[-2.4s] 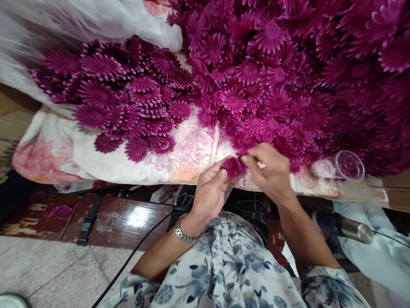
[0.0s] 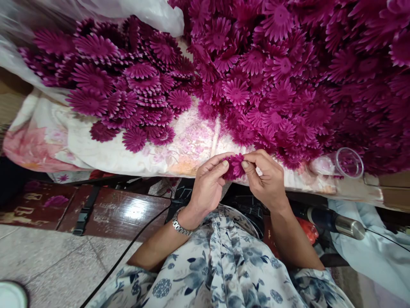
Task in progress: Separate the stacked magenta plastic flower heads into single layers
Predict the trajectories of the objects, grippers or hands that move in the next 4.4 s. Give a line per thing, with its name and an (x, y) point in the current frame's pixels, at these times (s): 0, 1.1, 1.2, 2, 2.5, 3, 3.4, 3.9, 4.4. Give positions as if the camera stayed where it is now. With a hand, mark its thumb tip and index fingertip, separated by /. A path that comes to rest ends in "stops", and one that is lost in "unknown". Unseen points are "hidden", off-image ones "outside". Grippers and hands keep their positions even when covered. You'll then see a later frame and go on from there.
stack of magenta plastic flower heads: (235, 166) (234, 172) (234, 172) (235, 173) (235, 175) (232, 167) (229, 170) (227, 160) (229, 159)
left hand: (231, 161)/(233, 154) (235, 167)/(235, 161) (234, 167)/(235, 161) (237, 169)/(236, 162) (236, 171)/(237, 165) (231, 161)/(229, 157) (232, 161)/(228, 157) (224, 152)/(224, 148) (237, 163)/(233, 151)
right hand: (245, 163)/(240, 164) (244, 168)/(237, 169) (243, 168)/(237, 169) (243, 168)/(238, 170) (242, 170)/(237, 170) (291, 128)/(290, 117) (239, 160)/(236, 159) (255, 147)/(253, 141) (237, 161)/(232, 163)

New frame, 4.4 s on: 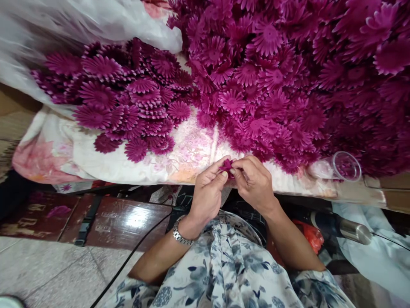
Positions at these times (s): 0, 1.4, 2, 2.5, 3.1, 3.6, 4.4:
stack of magenta plastic flower heads: (227, 167) (230, 173) (230, 177) (232, 179) (229, 176) (229, 174) (220, 166)
left hand: (234, 171)/(231, 158) (236, 175)/(231, 172) (239, 174)/(236, 177) (239, 175)/(237, 183) (230, 171)/(221, 187) (233, 176)/(229, 173) (220, 163)/(215, 164)
right hand: (235, 169)/(231, 171) (239, 170)/(234, 171) (245, 174)/(239, 170) (238, 181)/(235, 176) (239, 178)/(236, 180) (235, 178)/(233, 180) (287, 134)/(288, 128)

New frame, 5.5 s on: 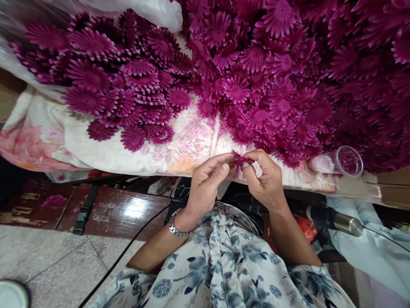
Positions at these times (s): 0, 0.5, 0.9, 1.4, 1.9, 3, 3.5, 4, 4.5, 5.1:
stack of magenta plastic flower heads: (240, 161) (238, 169) (240, 166) (241, 164) (227, 160) (229, 157) (230, 165) (228, 159) (223, 158) (228, 163)
left hand: (229, 164)/(233, 154) (239, 169)/(237, 171) (235, 167)/(236, 166) (231, 169)/(235, 169) (228, 164)/(230, 169) (234, 163)/(233, 169) (233, 164)/(230, 176) (223, 164)/(225, 177) (216, 159)/(219, 170) (229, 167)/(232, 173)
right hand: (246, 164)/(241, 162) (239, 171)/(241, 172) (241, 166)/(244, 171) (237, 166)/(242, 173) (231, 165)/(234, 163) (243, 157)/(246, 153) (244, 155)/(240, 159) (230, 165)/(234, 158) (304, 120)/(311, 108) (233, 165)/(233, 162)

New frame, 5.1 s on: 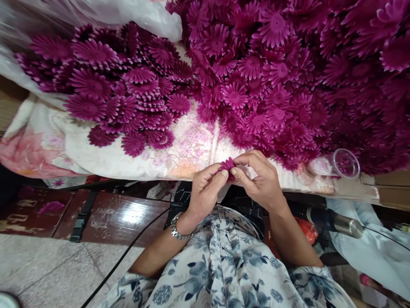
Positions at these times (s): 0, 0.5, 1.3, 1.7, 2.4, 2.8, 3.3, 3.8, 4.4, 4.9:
stack of magenta plastic flower heads: (228, 168) (227, 172) (226, 179) (227, 179) (231, 170) (228, 171) (238, 177) (235, 175) (248, 175) (260, 173)
left hand: (229, 172)/(232, 177) (230, 172)/(228, 176) (226, 172)/(222, 190) (228, 176)/(228, 184) (228, 178)/(235, 178) (223, 173)/(222, 176) (206, 161)/(204, 165) (229, 169)/(224, 177) (225, 166)/(228, 171) (237, 162)/(237, 169)
right hand: (233, 169)/(233, 166) (242, 171)/(236, 168) (228, 181)/(230, 182) (234, 177)/(230, 178) (232, 178)/(232, 174) (232, 176)/(229, 177) (243, 173)/(244, 180) (245, 173)/(243, 177) (262, 173)/(259, 180) (279, 171)/(279, 179)

